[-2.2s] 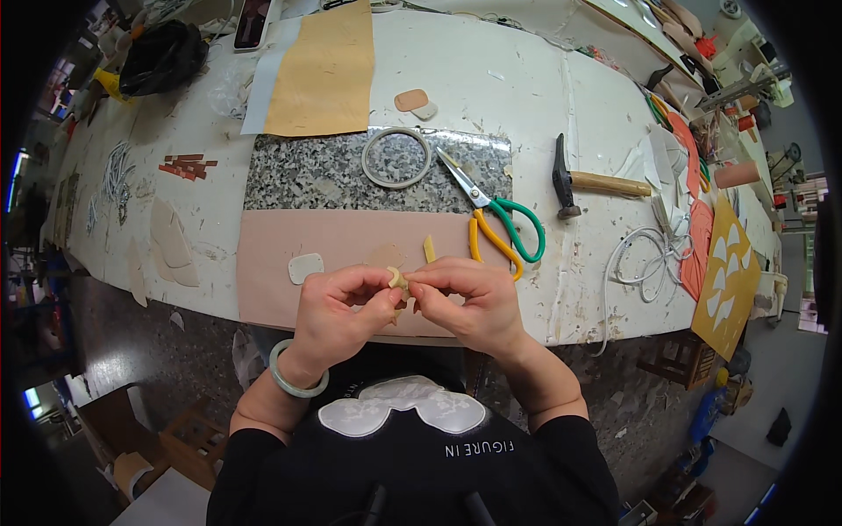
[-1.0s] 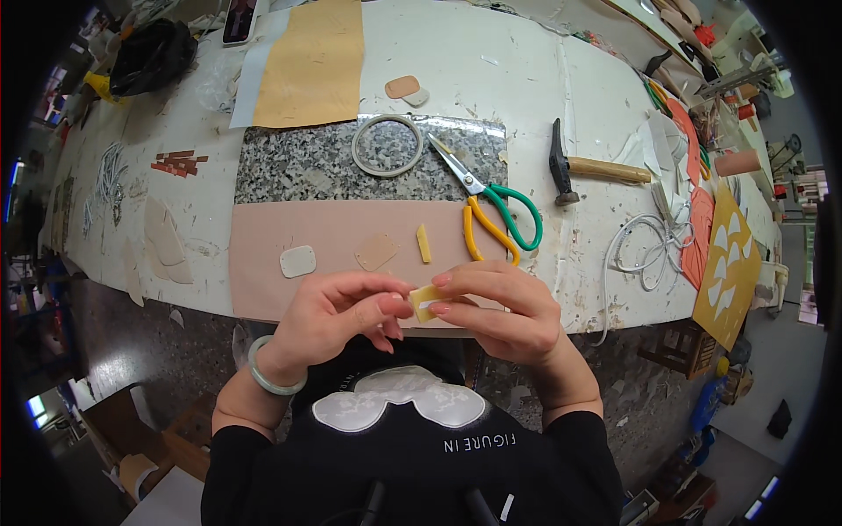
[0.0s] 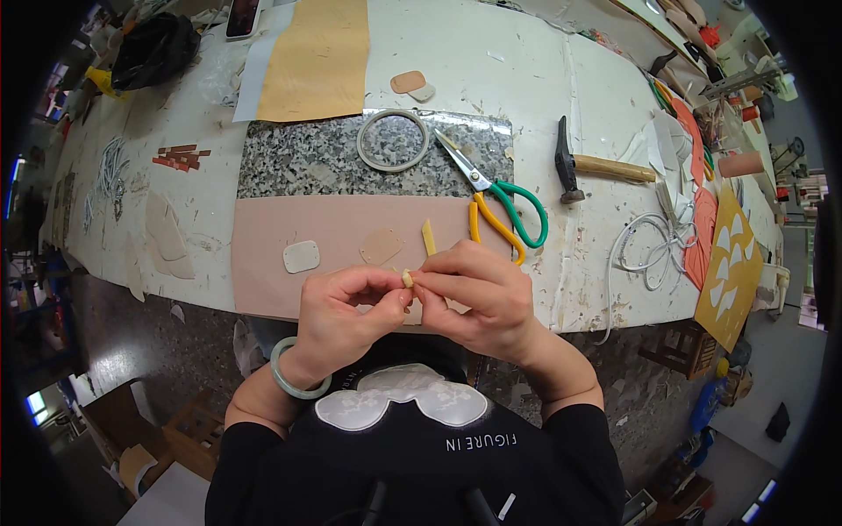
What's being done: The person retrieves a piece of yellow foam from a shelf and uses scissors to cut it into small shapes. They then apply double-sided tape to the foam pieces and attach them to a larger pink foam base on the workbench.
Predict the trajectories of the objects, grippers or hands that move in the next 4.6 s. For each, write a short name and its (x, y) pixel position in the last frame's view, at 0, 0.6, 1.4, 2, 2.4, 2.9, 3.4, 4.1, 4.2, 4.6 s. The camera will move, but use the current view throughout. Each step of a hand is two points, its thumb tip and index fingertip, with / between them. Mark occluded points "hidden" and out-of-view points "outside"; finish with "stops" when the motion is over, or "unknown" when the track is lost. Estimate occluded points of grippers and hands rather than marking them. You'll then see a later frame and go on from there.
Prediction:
yellow foam piece: (408, 280) (397, 282) (396, 278) (382, 283) (362, 296) (343, 310) (336, 266) (317, 262) (317, 262) (308, 258)
left hand: (402, 295)/(406, 285) (392, 300)/(398, 287) (392, 293)/(393, 284) (359, 285)/(372, 284) (337, 287)/(358, 300) (317, 308)/(341, 316) (278, 271)/(273, 246) (288, 268)/(285, 253) (290, 268)/(285, 253) (298, 268)/(287, 249)
right hand: (427, 290)/(421, 279) (421, 296)/(412, 281) (416, 289)/(408, 272) (462, 269)/(449, 264) (386, 314)/(380, 288) (383, 312)/(354, 295) (348, 265)/(344, 249) (324, 256)/(332, 252) (324, 256)/(332, 252) (335, 243)/(348, 234)

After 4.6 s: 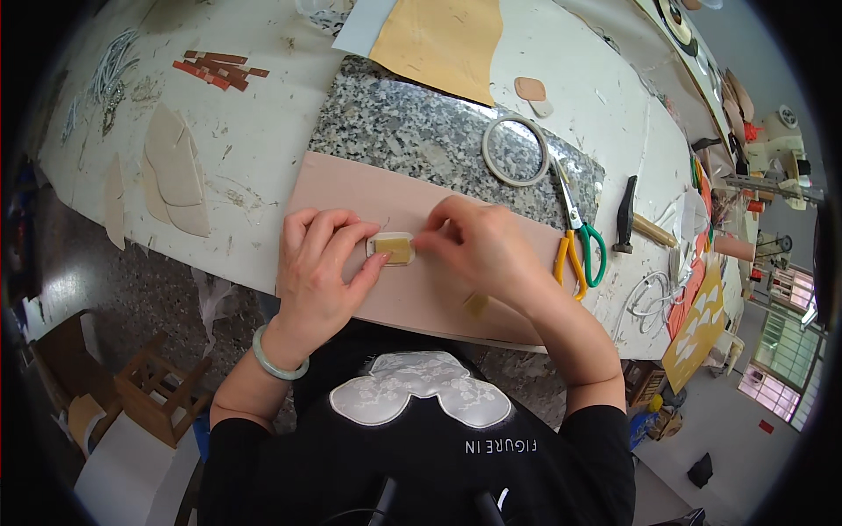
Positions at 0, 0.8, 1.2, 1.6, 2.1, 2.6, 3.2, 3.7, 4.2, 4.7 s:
yellow foam piece: (392, 250) (430, 266) (475, 290) hidden hidden hidden hidden hidden hidden hidden
white rounded patch: (389, 246) (430, 262) (474, 285) (472, 290) (474, 292) (481, 288) (473, 289) (476, 283) (490, 280) hidden
beige rounded patch: hidden (508, 291) (494, 321) (491, 304) (485, 300) (485, 300) (472, 297) (475, 292) (489, 288) (601, 167)
left hand: (373, 257)/(369, 235) (421, 276)/(423, 239) (456, 300)/(470, 266) (454, 294)/(477, 267) (465, 305)/(479, 265) (470, 303)/(478, 264) (457, 311)/(466, 278) (464, 302)/(465, 258) (470, 295)/(474, 275) (442, 134)/(441, 118)
right hand: (428, 241)/(443, 233) (509, 298)/(506, 285) (511, 318)/(507, 305) (501, 300)/(502, 287) (496, 294)/(496, 284) (494, 301)/(497, 280) (500, 309)/(508, 277) (499, 315)/(508, 250) (500, 312)/(498, 246) (608, 169)/(595, 155)

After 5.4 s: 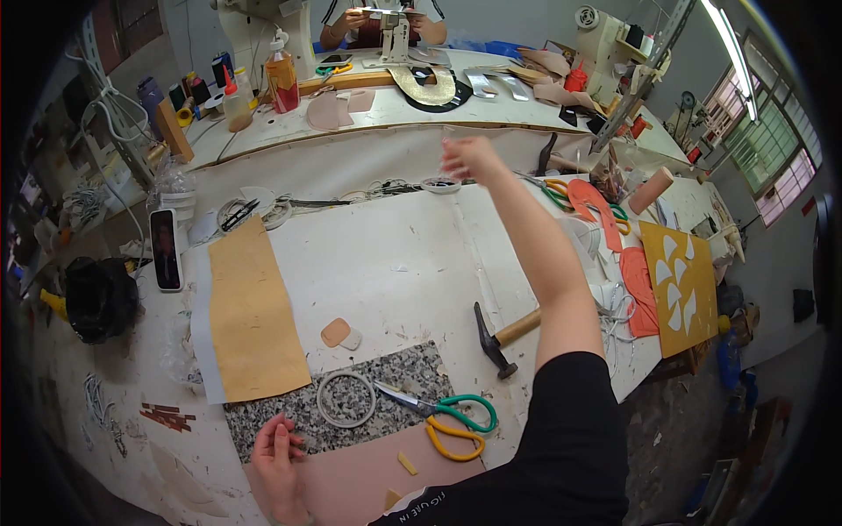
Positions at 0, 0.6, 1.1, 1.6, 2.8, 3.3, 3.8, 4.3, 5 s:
roll of double-sided tape: (346, 398) (346, 398) (346, 398) (325, 418) (496, 454) (476, 461) (467, 471) (477, 481) (374, 337)
tan rounded patch: (335, 331) (335, 331) (335, 331) (335, 331) (339, 321) (392, 463) (393, 470) (394, 478) (320, 463)
grey-white rounded patch: (351, 339) (351, 339) (351, 339) (351, 339) (351, 339) (351, 339) (351, 339) (351, 339) (321, 340)
left hand: (277, 426)/(282, 419) (287, 423)/(274, 406) (389, 497)/(387, 478) (345, 491)/(334, 462) (341, 319)/(330, 312) (382, 459)/(396, 429) (390, 475)/(401, 440) (392, 481)/(401, 458) (316, 457)/(316, 445)
right hand: (446, 138)/(448, 155) (489, 416)/(484, 404) (424, 430)/(425, 419) (349, 431)/(334, 414) (448, 435)/(445, 422) (419, 465)/(409, 438) (411, 475)/(400, 456) (415, 477)/(416, 474) (340, 344)/(345, 319)

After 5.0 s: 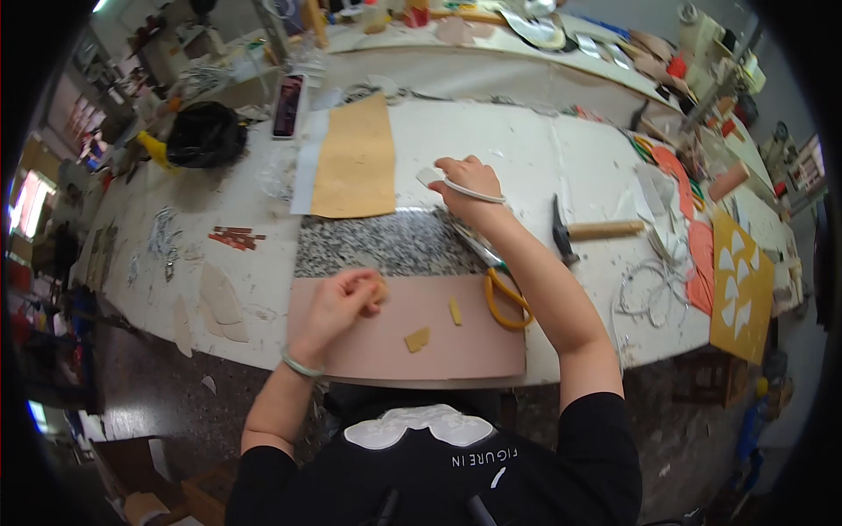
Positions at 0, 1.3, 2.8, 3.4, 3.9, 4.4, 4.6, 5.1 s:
roll of double-sided tape: (472, 192) (485, 287) (485, 348) (552, 178) (514, 169) stops
grey-white rounded patch: (428, 176) (408, 284) (405, 302) (372, 272) (348, 274) (374, 262) (383, 267) (382, 296)
left hand: (377, 281)/(381, 274) (412, 297)/(414, 275) (407, 298)/(410, 278) (363, 277)/(375, 270) (341, 282)/(351, 283) (367, 277)/(377, 278) (384, 285)/(394, 278) (387, 307)/(394, 298)
right hand: (442, 187)/(452, 170) (434, 281)/(431, 255) (437, 325)/(431, 311) (499, 132)/(482, 146) (450, 161)/(485, 163) (462, 179)/(464, 170) (410, 287)/(394, 277) (408, 302)/(396, 294)

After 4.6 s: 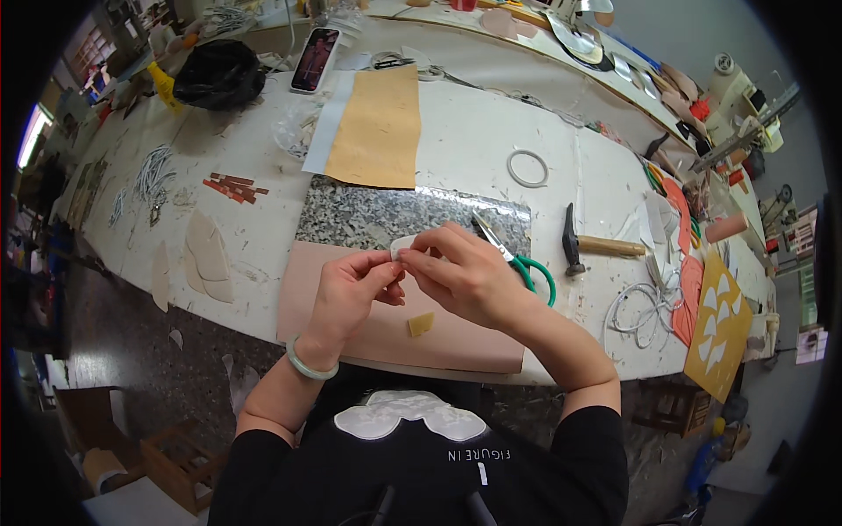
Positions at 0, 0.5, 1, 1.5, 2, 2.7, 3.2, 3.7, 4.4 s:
angled yellow foam piece: (420, 325) (420, 325) (420, 325) (426, 323) (434, 307) (464, 308) (465, 317) (459, 350) (432, 328)
grey-white rounded patch: (403, 246) (399, 276) (358, 274) (385, 333) hidden hidden hidden hidden hidden
green and yellow scissors: (513, 263) (513, 263) (513, 263) (513, 263) (510, 263) (496, 370) (491, 375) (496, 390) (515, 267)
left hand: (392, 264)/(402, 259) (395, 288)/(403, 280) (338, 281)/(348, 277) (365, 338)/(359, 335) (431, 321)/(439, 299) (459, 312)/(460, 305) (461, 322)/(462, 316) (456, 343)/(457, 344) (423, 324)/(430, 319)
right hand: (422, 271)/(409, 257) (420, 285)/(409, 276) (446, 348)/(451, 343) (442, 323)/(436, 311) (508, 295)/(526, 266) (486, 419)/(493, 355) (480, 418)/(485, 363) (492, 430)/(487, 380) (510, 304)/(525, 266)

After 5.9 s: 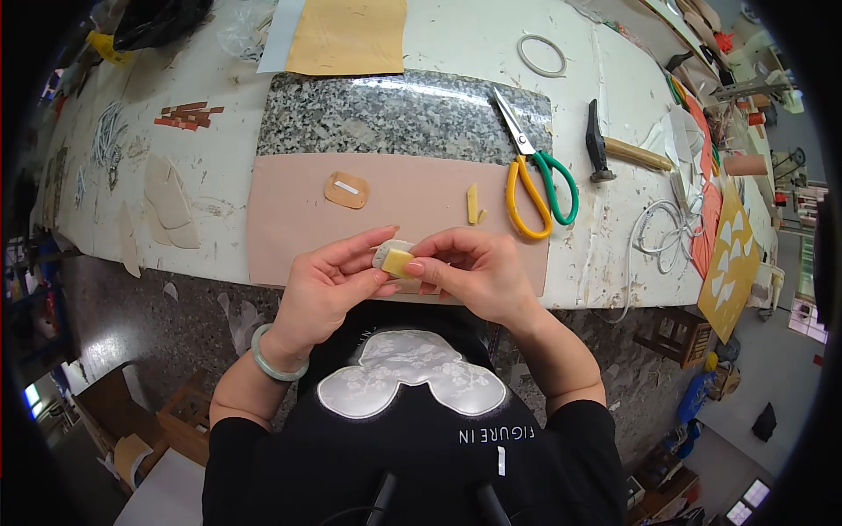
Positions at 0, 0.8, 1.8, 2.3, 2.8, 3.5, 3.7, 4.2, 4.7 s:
angled yellow foam piece: (397, 263) (275, 233) (369, 246) (375, 234) (382, 217) (382, 212) (383, 208) (356, 209) (393, 240)
tan rounded patch: (346, 189) (339, 190) (378, 214) (381, 198) (386, 174) (388, 172) (388, 171) (389, 167) (431, 213)
grey-white rounded patch: (389, 252) (273, 228) (366, 253) hidden hidden hidden hidden (367, 216) (402, 249)
left hand: (379, 274)/(392, 230) (260, 240)/(261, 213) (370, 230)/(378, 218) (374, 214)/(393, 215) (369, 195)/(394, 175) (380, 184)/(393, 176) (378, 181)/(390, 176) (353, 173)/(374, 171) (398, 211)/(414, 211)
right hand: (415, 266)/(414, 259) (354, 209)/(355, 174) (378, 213)/(379, 185) (398, 221)/(397, 192) (424, 199)/(405, 173) (407, 190)/(400, 167) (408, 182)/(399, 163) (448, 218)/(453, 204) (479, 214)/(475, 205)

